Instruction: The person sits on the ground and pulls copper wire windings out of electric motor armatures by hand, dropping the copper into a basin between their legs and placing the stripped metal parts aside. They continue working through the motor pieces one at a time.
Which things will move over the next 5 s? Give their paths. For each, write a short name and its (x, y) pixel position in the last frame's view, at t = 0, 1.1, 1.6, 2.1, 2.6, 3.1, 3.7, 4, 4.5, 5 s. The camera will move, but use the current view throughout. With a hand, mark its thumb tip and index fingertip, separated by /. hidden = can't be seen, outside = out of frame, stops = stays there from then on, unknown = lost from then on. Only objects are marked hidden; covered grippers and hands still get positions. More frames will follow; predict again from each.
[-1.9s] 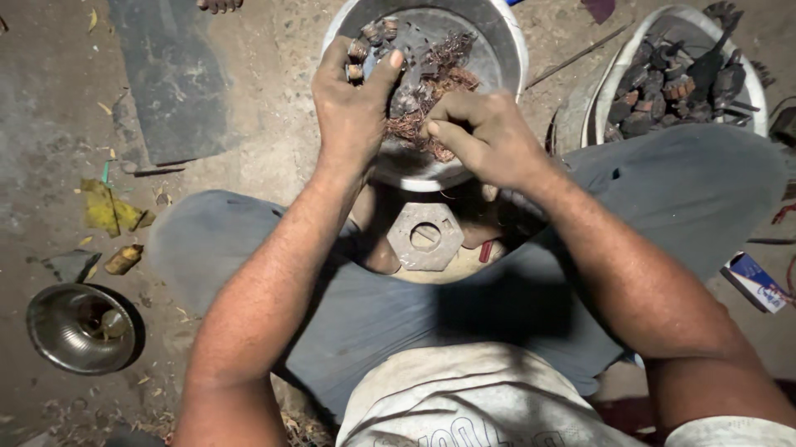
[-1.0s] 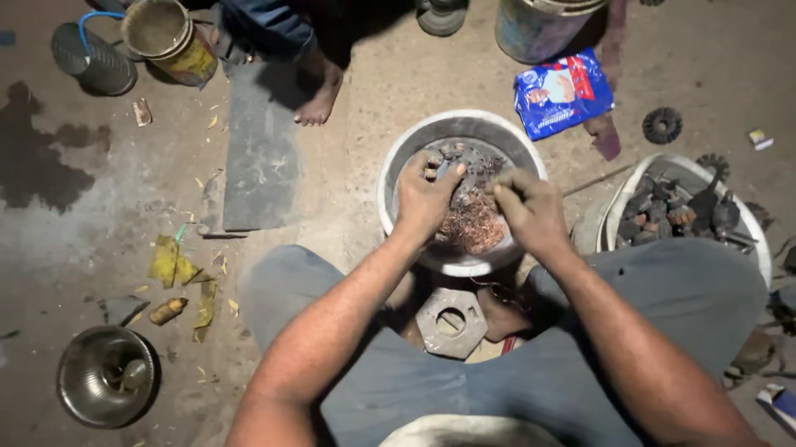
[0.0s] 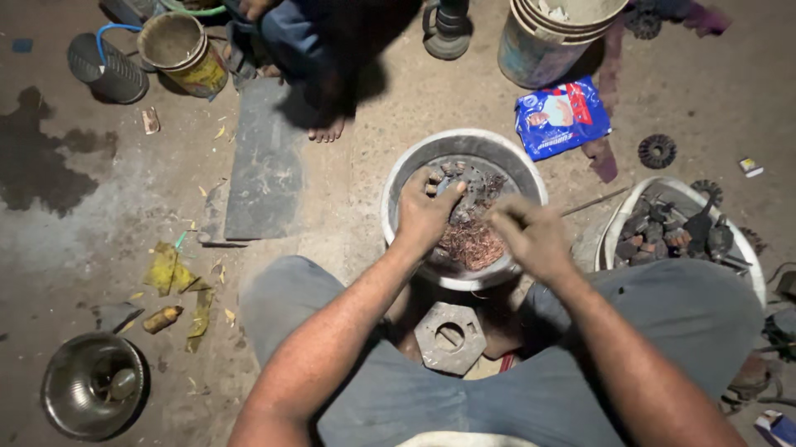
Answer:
dark toothed motor armature with copper coils: (453, 190) (444, 189) (436, 185) (456, 191) (476, 193) (470, 200) (449, 183) (427, 170) (438, 185) (420, 170)
thin copper wire strand: (490, 219) (482, 220) (485, 229) (489, 222) (511, 208) (512, 258) (507, 206) (503, 209) (491, 217) (521, 209)
left hand: (460, 184)/(448, 180) (454, 182)/(445, 173) (444, 182)/(435, 171) (459, 185)/(451, 172) (480, 207)/(472, 176) (472, 206)/(473, 186) (459, 181)/(456, 166) (441, 168)/(435, 155) (446, 179)/(440, 166) (428, 161)/(422, 151)
right hand: (494, 219)/(490, 218) (496, 215)/(486, 217) (492, 232)/(488, 231) (491, 220)/(490, 201) (508, 208)/(503, 198) (506, 214)/(501, 196) (518, 204)/(515, 201) (516, 204)/(514, 207) (493, 215)/(495, 195) (517, 200)/(509, 202)

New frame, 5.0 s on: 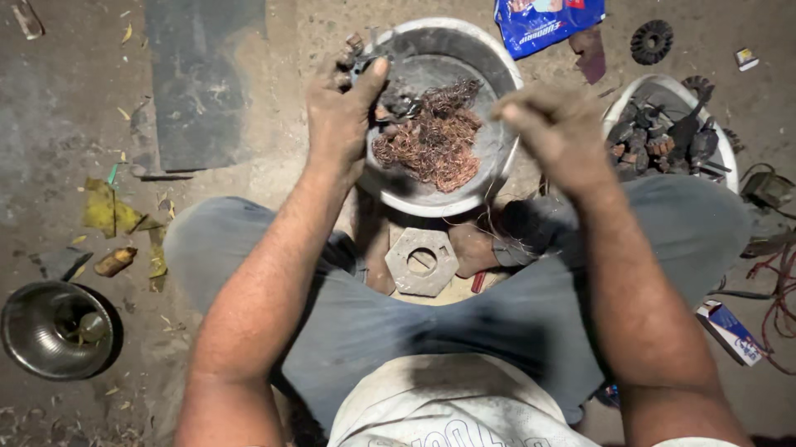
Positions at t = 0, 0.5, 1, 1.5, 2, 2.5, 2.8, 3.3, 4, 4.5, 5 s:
dark toothed motor armature with copper coils: (376, 79) (400, 97) (383, 85) (397, 93) (393, 95) (405, 103) (394, 93) stops
thin copper wire strand: (498, 124) (441, 149) (505, 102) (431, 149) (509, 124) (463, 116) (478, 117) (469, 127) (467, 133) (464, 136) (444, 153)
left hand: (384, 67)/(377, 53) (405, 87)/(396, 67) (390, 77)/(381, 55) (404, 85)/(396, 64) (405, 86)/(396, 67) (415, 93)/(407, 82) (402, 81)/(392, 59) (410, 88)/(403, 74) (404, 86)/(397, 62) stops
right hand: (493, 113)/(484, 116) (447, 151)/(447, 117) (494, 111)/(484, 115) (438, 150)/(437, 132) (488, 103)/(483, 104) (463, 121)/(458, 118) (472, 121)/(468, 127) (472, 134)/(476, 105) (468, 139)/(464, 142) (458, 151)/(462, 107) (456, 145)/(458, 138)

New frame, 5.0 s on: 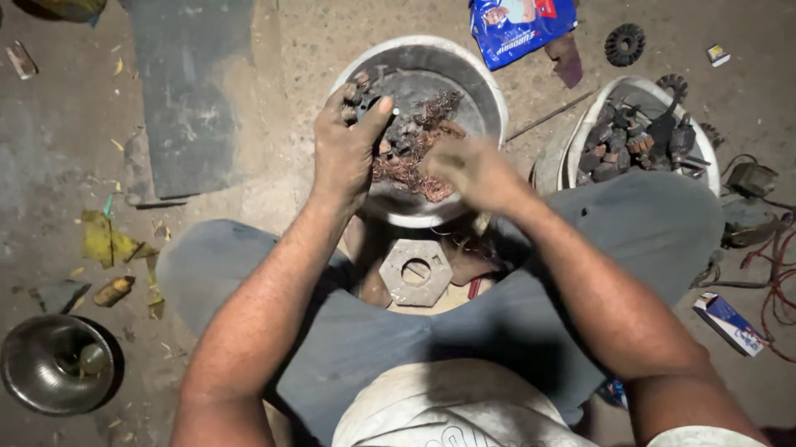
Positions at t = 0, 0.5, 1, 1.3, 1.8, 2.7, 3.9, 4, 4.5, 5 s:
dark toothed motor armature with copper coils: (379, 112) (389, 115) (376, 109) (361, 102) (387, 121) (375, 96) (387, 89) (390, 92) (414, 93) (411, 90)
thin copper wire strand: (428, 164) (442, 136) (454, 137) (468, 146) (472, 133) (456, 150) (462, 148) (489, 109) (452, 141) (481, 129)
left hand: (386, 102)/(378, 82) (395, 108)/(388, 91) (385, 99)/(376, 79) (373, 95)/(362, 78) (399, 109)/(383, 93) (386, 91)/(378, 76) (396, 82)/(389, 72) (394, 84)/(386, 71) (421, 88)/(408, 74) (410, 78)/(407, 67)
right hand: (438, 156)/(440, 149) (444, 150)/(447, 114) (448, 144)/(446, 145) (464, 144)/(457, 146) (461, 128)/(480, 73) (460, 144)/(454, 143) (472, 136)/(465, 135) (488, 114)/(481, 117) (461, 133)/(455, 124) (488, 116)/(486, 120)

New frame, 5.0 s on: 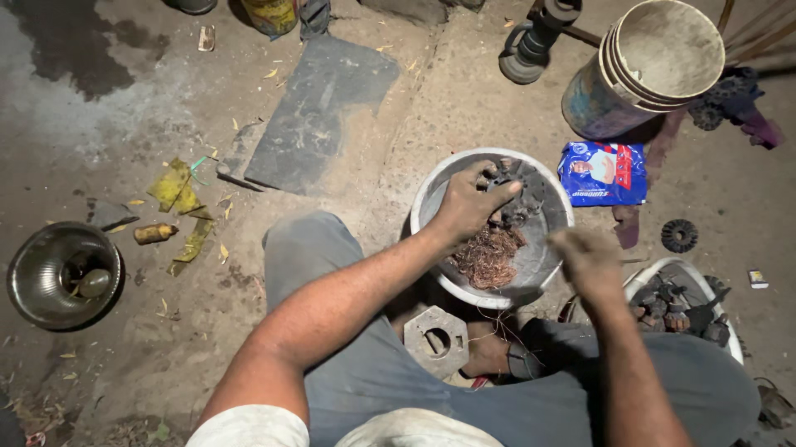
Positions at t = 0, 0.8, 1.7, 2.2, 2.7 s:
thin copper wire strand: (547, 246) (549, 247) (519, 256) (546, 248) (560, 237)
right hand: (558, 238)/(553, 241) (556, 247)/(545, 245) (540, 254)/(531, 251) (542, 248)/(548, 222) (558, 236)/(549, 235)

